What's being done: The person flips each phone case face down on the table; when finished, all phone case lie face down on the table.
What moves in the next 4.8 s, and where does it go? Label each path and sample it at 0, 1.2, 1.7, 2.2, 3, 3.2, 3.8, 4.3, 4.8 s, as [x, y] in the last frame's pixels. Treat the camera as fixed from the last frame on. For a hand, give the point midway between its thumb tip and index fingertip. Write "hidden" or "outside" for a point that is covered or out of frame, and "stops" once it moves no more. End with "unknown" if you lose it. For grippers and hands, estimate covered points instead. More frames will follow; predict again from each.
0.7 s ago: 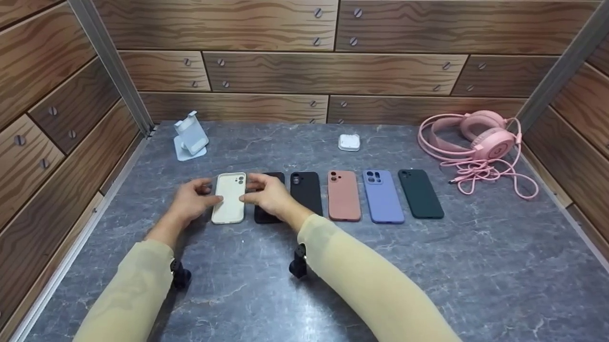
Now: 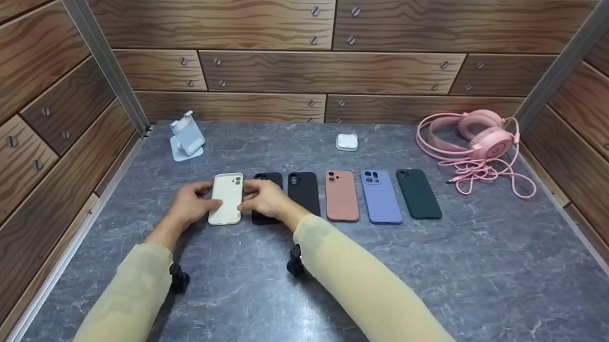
cream white phone case: [226, 199] [226, 198] [226, 195] [227, 194] [231, 195] [234, 195] [240, 195] stops
left hand: [228, 196] [230, 196] [230, 190] [233, 188] [240, 189] [241, 190] [250, 193] stops
right hand: [251, 199] [251, 202] [251, 204] [248, 201] [248, 188] [250, 184] [252, 184] [256, 185] [259, 183]

